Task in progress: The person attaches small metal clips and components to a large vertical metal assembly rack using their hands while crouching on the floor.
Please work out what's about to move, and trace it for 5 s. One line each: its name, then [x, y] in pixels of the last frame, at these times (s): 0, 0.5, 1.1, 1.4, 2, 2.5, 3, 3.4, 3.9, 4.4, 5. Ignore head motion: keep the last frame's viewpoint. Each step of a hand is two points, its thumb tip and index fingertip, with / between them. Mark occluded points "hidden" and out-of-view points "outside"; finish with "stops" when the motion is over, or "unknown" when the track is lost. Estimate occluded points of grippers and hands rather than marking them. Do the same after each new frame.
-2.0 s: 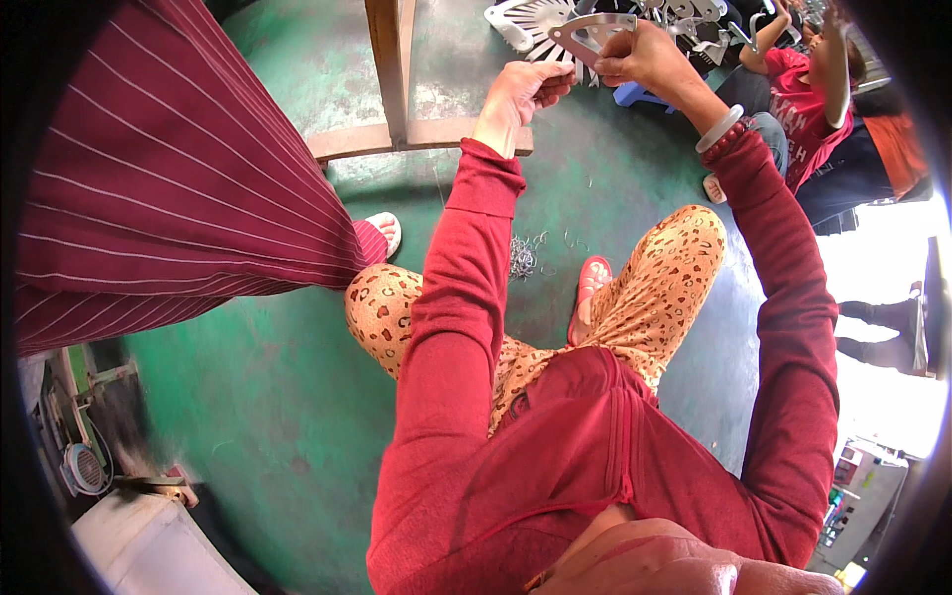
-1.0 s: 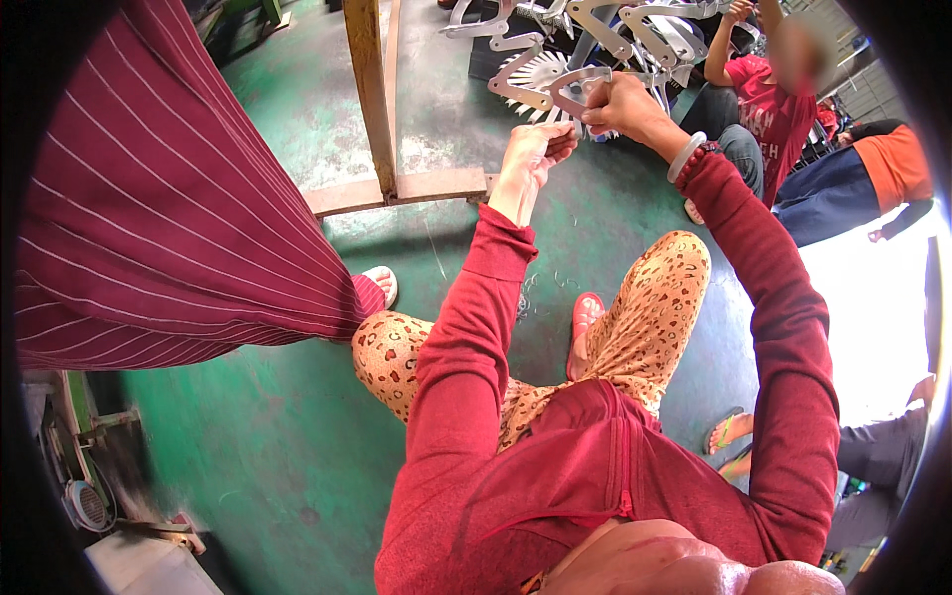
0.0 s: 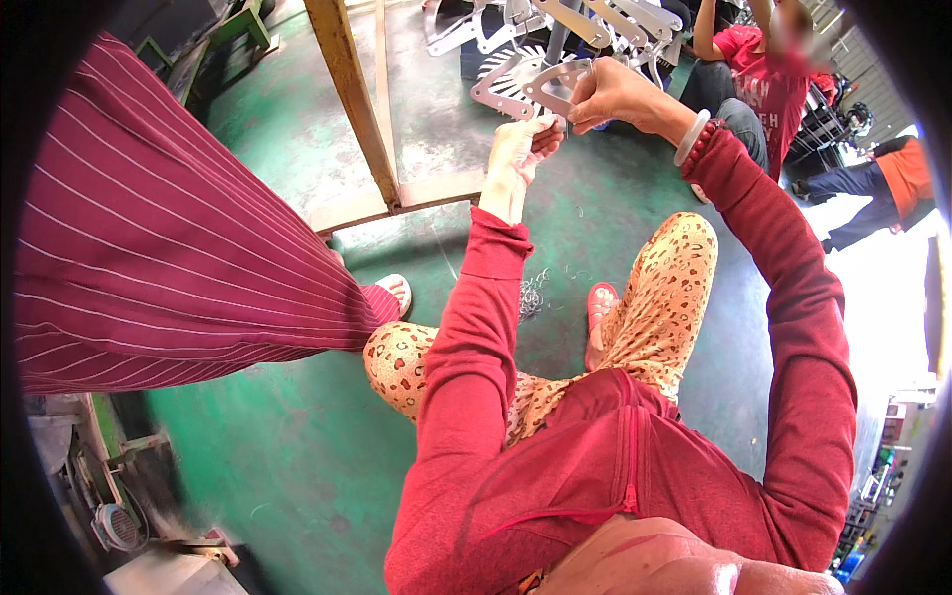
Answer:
V-shaped metal bracket: [553, 86] [537, 97] [543, 97] [559, 87] stops
right hand: [578, 116]/[580, 116] [563, 125]/[572, 122] [563, 130]/[577, 120] [579, 121]/[590, 117] [587, 113]/[596, 109] [579, 117]/[589, 110] [578, 119]/[588, 113] [578, 116]/[587, 110] [575, 113]/[589, 111] [581, 108]/[594, 107] [584, 129]/[581, 115]

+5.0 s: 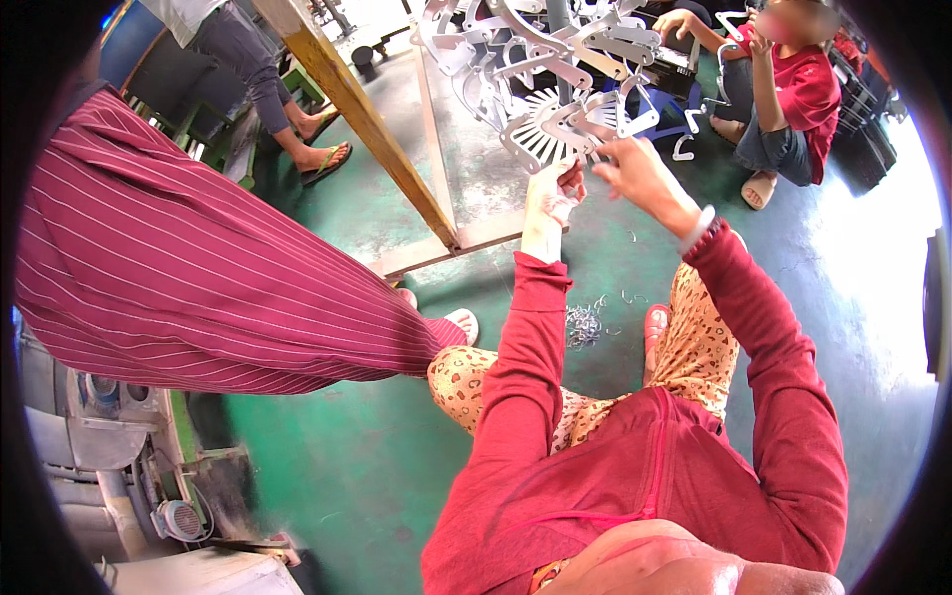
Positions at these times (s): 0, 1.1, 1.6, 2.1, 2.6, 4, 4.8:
V-shaped metal bracket: [577, 125] [540, 132] hidden hidden hidden hidden hidden
vertical metal assembly rack: [553, 62] [553, 62] [538, 43] outside outside outside outside
left hand: [566, 160]/[573, 159] [531, 158]/[541, 160] [511, 176]/[508, 177] [499, 179]/[497, 177] [489, 171]/[487, 170] unknown
right hand: [597, 166]/[594, 153] [555, 140]/[559, 108] [634, 189]/[617, 179] [593, 151]/[570, 152] [590, 156]/[567, 154] [612, 167]/[591, 162] [676, 169]/[663, 159]

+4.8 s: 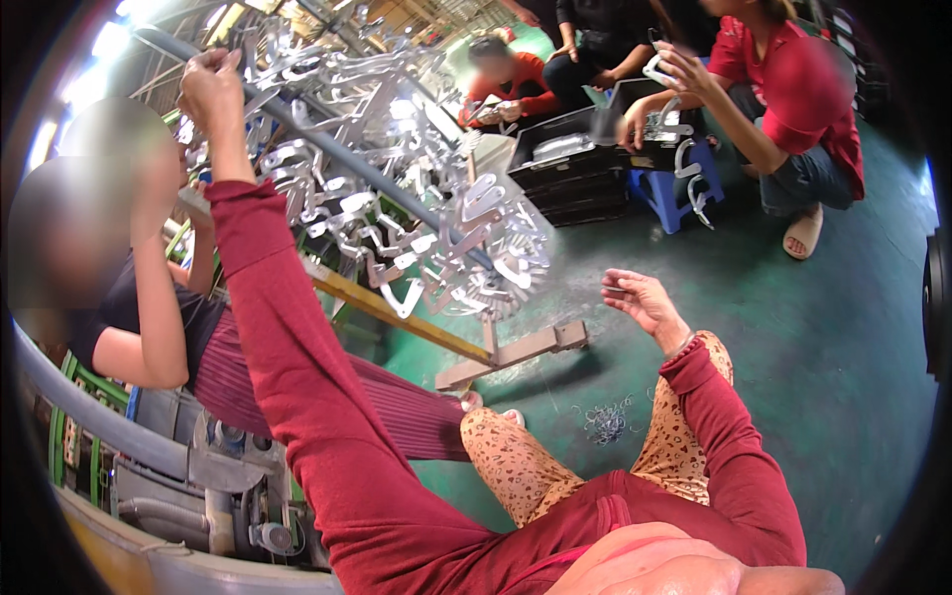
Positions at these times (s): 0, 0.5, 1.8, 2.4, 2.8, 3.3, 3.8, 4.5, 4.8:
vertical metal assembly rack: [379, 186] [374, 184] [259, 249] stops
chain of linked metal brackets: hidden hidden [452, 353] [499, 312] [517, 303] [535, 309] [541, 302] [518, 317] [472, 314]
left hand: [236, 52]/[222, 58] [227, 49]/[215, 52] [328, 188]/[339, 177] [437, 199]/[456, 190] [465, 210]/[477, 203] [486, 222]/[490, 212] [466, 225]/[471, 212] [482, 224]/[479, 216] [419, 193]/[418, 185]
right hand: [621, 280]/[610, 273] [622, 282]/[612, 275] [362, 227]/[356, 188] [458, 220]/[458, 177] [488, 218]/[486, 180] [509, 231]/[506, 209] [518, 225]/[516, 210] [498, 232]/[489, 197] [453, 163]/[441, 130]

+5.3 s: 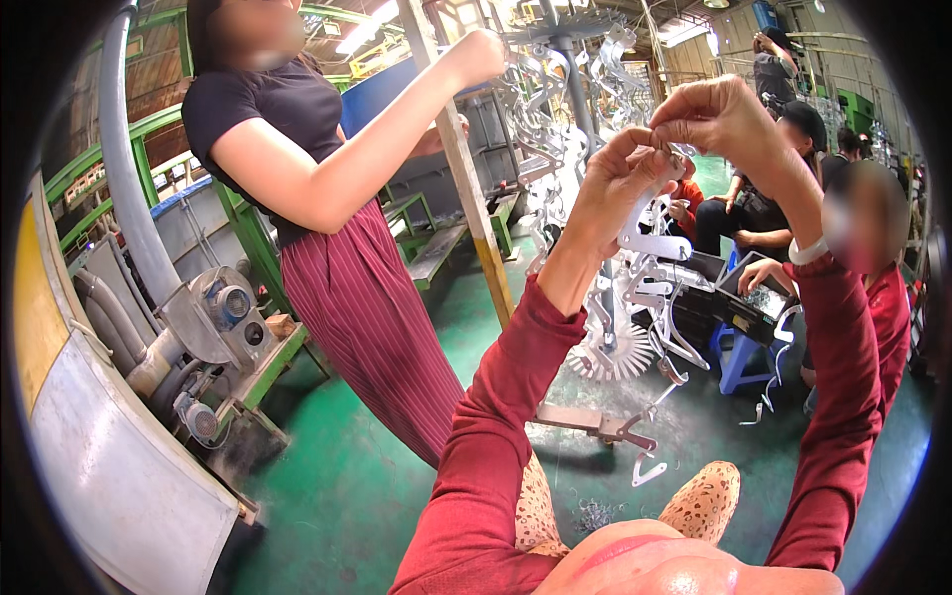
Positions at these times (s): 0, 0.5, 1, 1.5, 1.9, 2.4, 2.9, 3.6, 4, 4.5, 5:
vertical metal assembly rack: [588, 178] [588, 178] [588, 178] [588, 178] [621, 204] [624, 207] [620, 207] [608, 204] [604, 205] [609, 201] [603, 207]
chain of linked metal brackets: [657, 297] [654, 286] [649, 284] [653, 267] [624, 244] [597, 221] [584, 219] stops
left hand: [663, 157]/[669, 145] [643, 135]/[654, 126] [669, 155]/[629, 133] [640, 103]/[631, 109] [611, 64]/[606, 75] [580, 35]/[579, 48] [575, 30]/[573, 36] [578, 32]/[573, 41] [565, 37]/[560, 50] [587, 31]/[585, 48] [581, 43]/[571, 52]
right hand: [661, 130]/[657, 126] [662, 120]/[634, 84] [644, 102]/[631, 48] [616, 57]/[615, 20] [690, 20]/[697, 13] [762, 74]/[747, 76] [755, 86]/[741, 91] [740, 101]/[727, 117] [734, 98]/[719, 109] [730, 97]/[717, 112] [725, 103]/[714, 116]

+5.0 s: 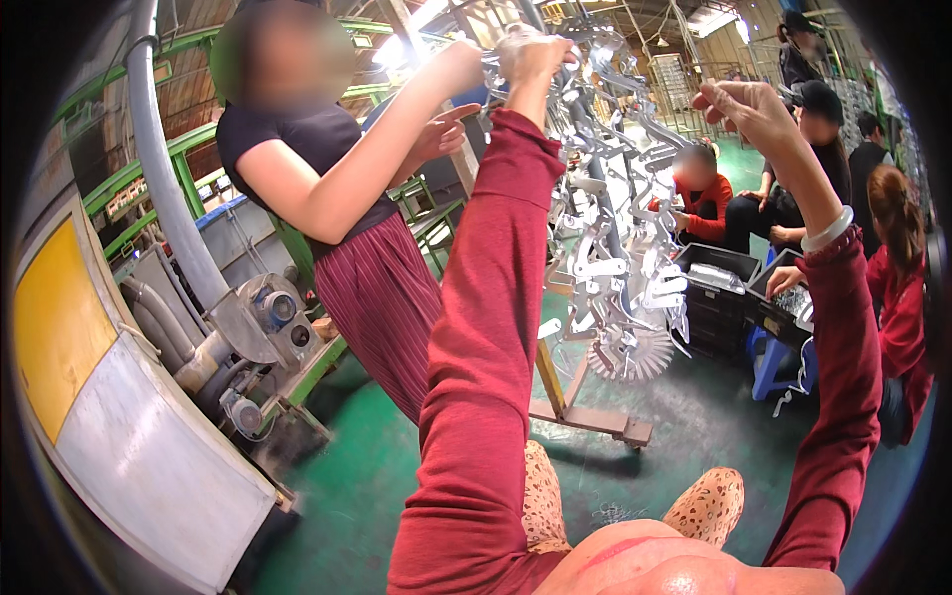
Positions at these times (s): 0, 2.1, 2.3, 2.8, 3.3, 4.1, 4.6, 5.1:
vertical metal assembly rack: [607, 208] [569, 270] stops
chain of linked metal brackets: [588, 223] [597, 255] [621, 229] [628, 246] [642, 248] [651, 278] [643, 302] [647, 296]
left hand: [567, 46]/[559, 57] [564, 222]/[558, 225] [600, 249]/[578, 240] [613, 259]/[611, 247] [632, 252]/[637, 241] [619, 250]/[625, 242] [611, 244]/[616, 236] [609, 243]/[611, 233]
right hand: [703, 89]/[698, 105] [554, 22]/[541, 18] [559, 24]/[549, 20] [565, 17]/[559, 14] [560, 15]/[547, 8] [707, 256]/[703, 246] [668, 394]/[677, 365] [655, 386]/[655, 368]

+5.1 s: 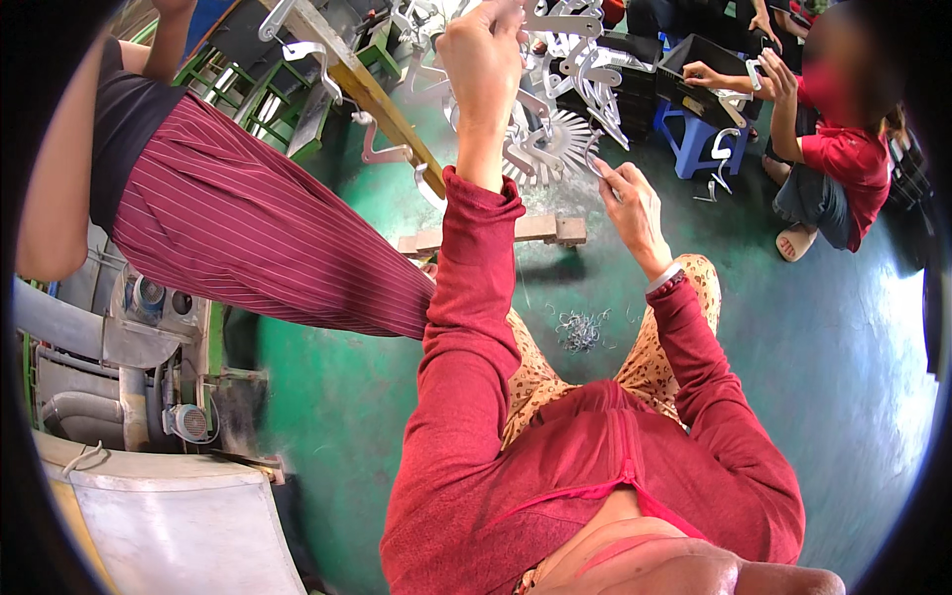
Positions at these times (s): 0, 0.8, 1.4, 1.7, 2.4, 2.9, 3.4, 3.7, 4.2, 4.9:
chain of linked metal brackets: [580, 74] [579, 64] [585, 71] [586, 74] [596, 66] [611, 72] [585, 91] [579, 88] [578, 71] [582, 116]
left hand: [520, 7]/outside [576, 169]/[556, 170] [623, 183]/[617, 176] [619, 184]/[620, 179] [632, 186]/[636, 180] [639, 173]/[645, 173] [596, 156]/[602, 160] [585, 154]/[593, 155] [585, 191]/[592, 190] [565, 259]/[570, 258]
right hand: [602, 184]/[598, 163] [611, 185]/[605, 158] [618, 200]/[622, 164] [639, 203]/[643, 168] [666, 180]/[666, 161] [670, 189]/[674, 183] [621, 180]/[624, 178] [603, 171]/[608, 162] [595, 148]/[597, 141] [591, 147]/[596, 142]

